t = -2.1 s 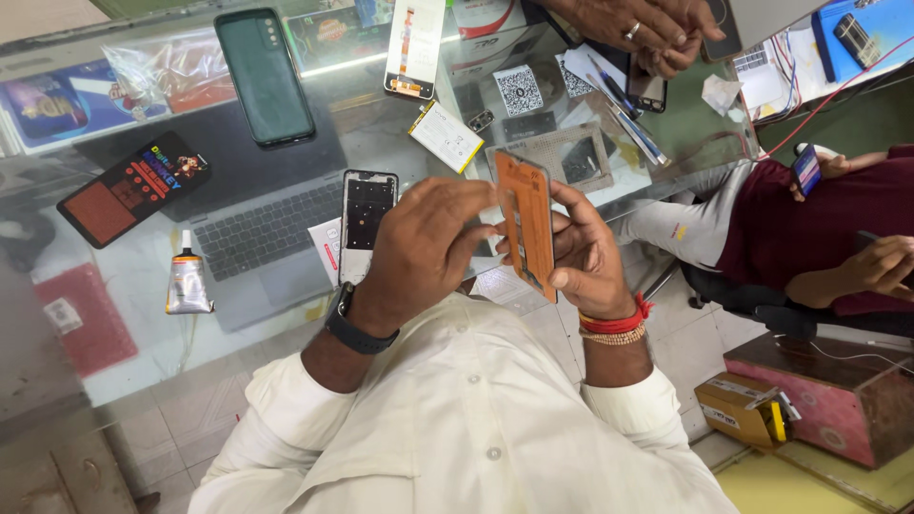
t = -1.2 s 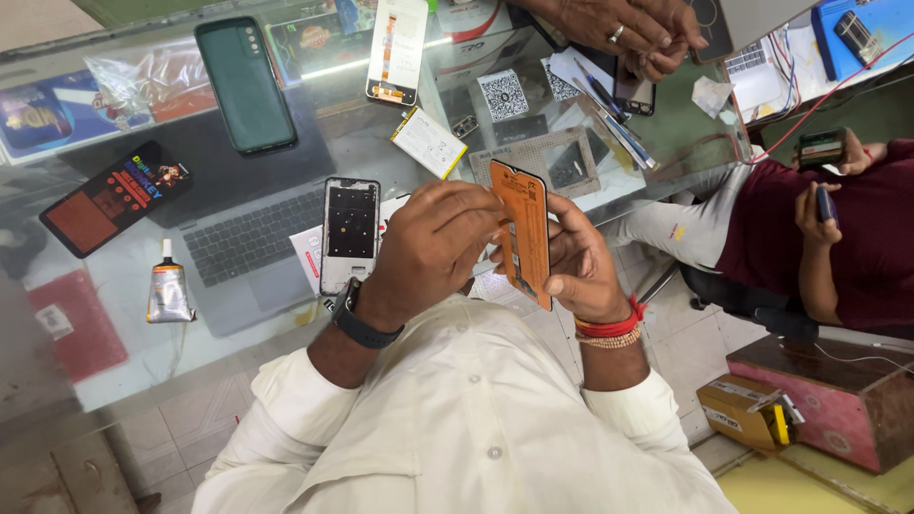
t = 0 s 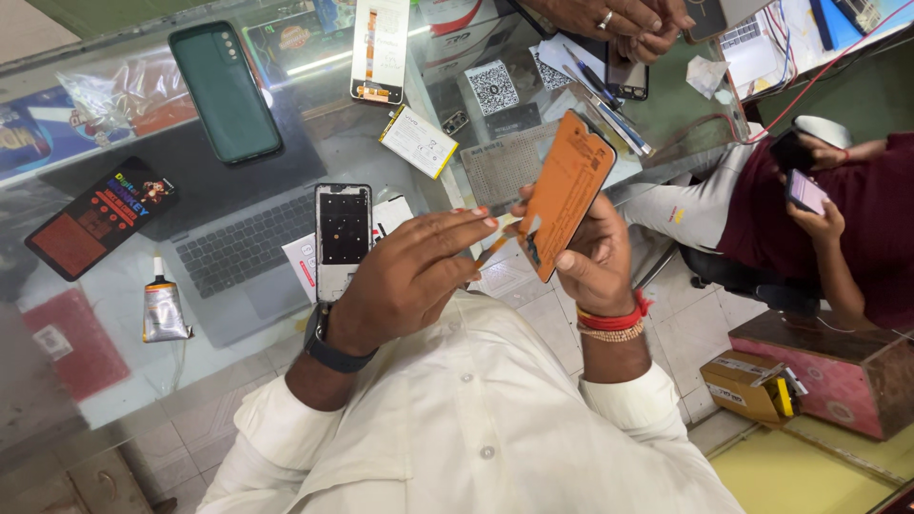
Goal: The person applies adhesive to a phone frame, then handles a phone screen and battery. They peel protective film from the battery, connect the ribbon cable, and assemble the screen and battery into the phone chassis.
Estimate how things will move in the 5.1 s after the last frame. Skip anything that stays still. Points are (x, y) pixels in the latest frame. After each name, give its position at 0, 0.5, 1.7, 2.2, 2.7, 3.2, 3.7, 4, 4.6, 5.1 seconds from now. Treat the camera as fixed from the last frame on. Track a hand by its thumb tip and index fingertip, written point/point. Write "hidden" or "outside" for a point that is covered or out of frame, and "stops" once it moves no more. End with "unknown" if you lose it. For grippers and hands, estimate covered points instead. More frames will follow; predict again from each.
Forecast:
phone screen with orange backing: (567, 194) (501, 198) (413, 191) (424, 187) (423, 192) (432, 195) (439, 192) (451, 191) (496, 182) (489, 191)
black and silver phone frame: (343, 240) (343, 240) (343, 240) (360, 240) (358, 240) (359, 235) (343, 243) (325, 238) (357, 238) (364, 231)
left hand: (474, 276)/(467, 270) (424, 280)/(412, 265) (290, 226)/(309, 216) (313, 227)/(337, 217) (331, 230)/(338, 223) (340, 231)/(339, 217) (322, 233)/(333, 205) (310, 247)/(307, 182) (364, 266)/(306, 183) (373, 263)/(311, 180)
right hand: (560, 258)/(552, 189) (499, 270)/(515, 174) (422, 227)/(402, 184) (432, 225)/(413, 176) (429, 230)/(413, 172) (440, 255)/(428, 165) (451, 258)/(427, 166) (454, 277)/(444, 152) (499, 264)/(528, 111) (493, 266)/(529, 126)

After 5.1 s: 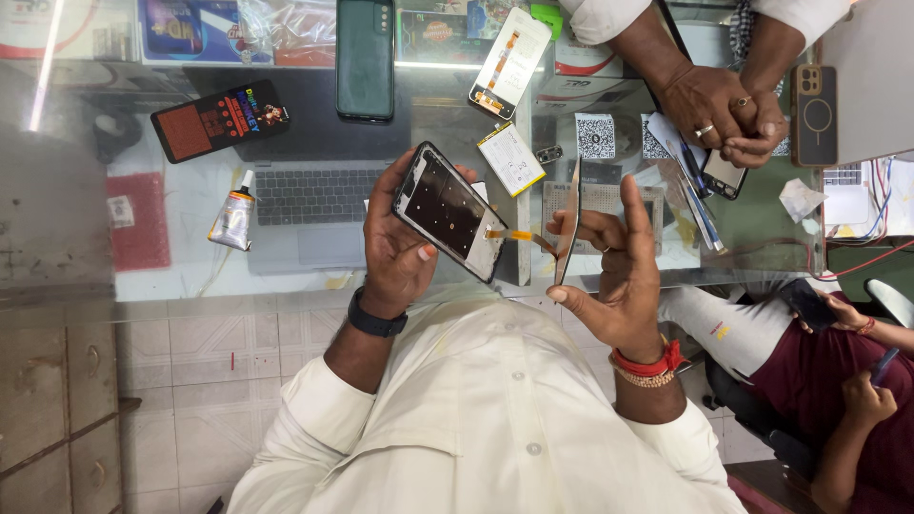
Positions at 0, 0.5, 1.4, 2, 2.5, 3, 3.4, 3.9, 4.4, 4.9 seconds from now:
phone screen with orange backing: (568, 223) (570, 222) (605, 193) (622, 190) (600, 200) (582, 202) (577, 201) (576, 197) stops
black and silver phone frame: (450, 213) (484, 207) (557, 189) (578, 182) (575, 194) (573, 200) (570, 199) stops
left hand: (438, 246)/(413, 153) (480, 233)/(444, 136) (548, 204)/(553, 101) (575, 185)/(591, 83) (562, 209)/(581, 107) (562, 213)/(582, 114) (559, 218)/(577, 123) (561, 212)/(571, 120) (558, 217)/(569, 114) (554, 226)/(564, 122)
right hand: (545, 292)/(629, 179) (548, 292)/(632, 180) (597, 254)/(662, 147) (616, 245)/(670, 148) (585, 259)/(668, 160) (576, 261)/(670, 168) (567, 259)/(666, 172) (559, 258)/(666, 178) (557, 261)/(667, 170) (551, 265)/(659, 174)

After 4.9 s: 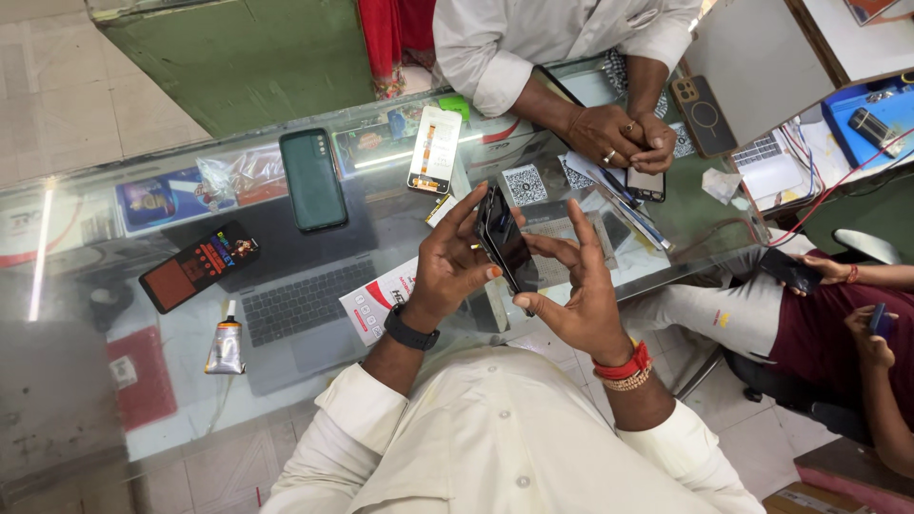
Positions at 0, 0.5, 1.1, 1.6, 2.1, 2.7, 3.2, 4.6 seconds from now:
phone screen with orange backing: (510, 240) (503, 241) (451, 224) (450, 229) (452, 232) (448, 233) (448, 237) (488, 244)
black and silver phone frame: (500, 243) (495, 244) (448, 228) (447, 232) (449, 235) (445, 236) (445, 240) (484, 241)
left hand: (503, 270)/(483, 184) (497, 269)/(474, 183) (423, 230)/(420, 151) (412, 225)/(425, 145) (420, 231)/(430, 145) (417, 235)/(424, 145) (412, 247)/(418, 148) (485, 232)/(478, 217)
right hand: (513, 305)/(575, 202) (505, 307)/(570, 204) (551, 251)/(585, 195) (497, 268)/(491, 268) (496, 273)/(489, 272) (492, 275)/(484, 271) (495, 281)/(484, 275) (490, 283)/(480, 257)

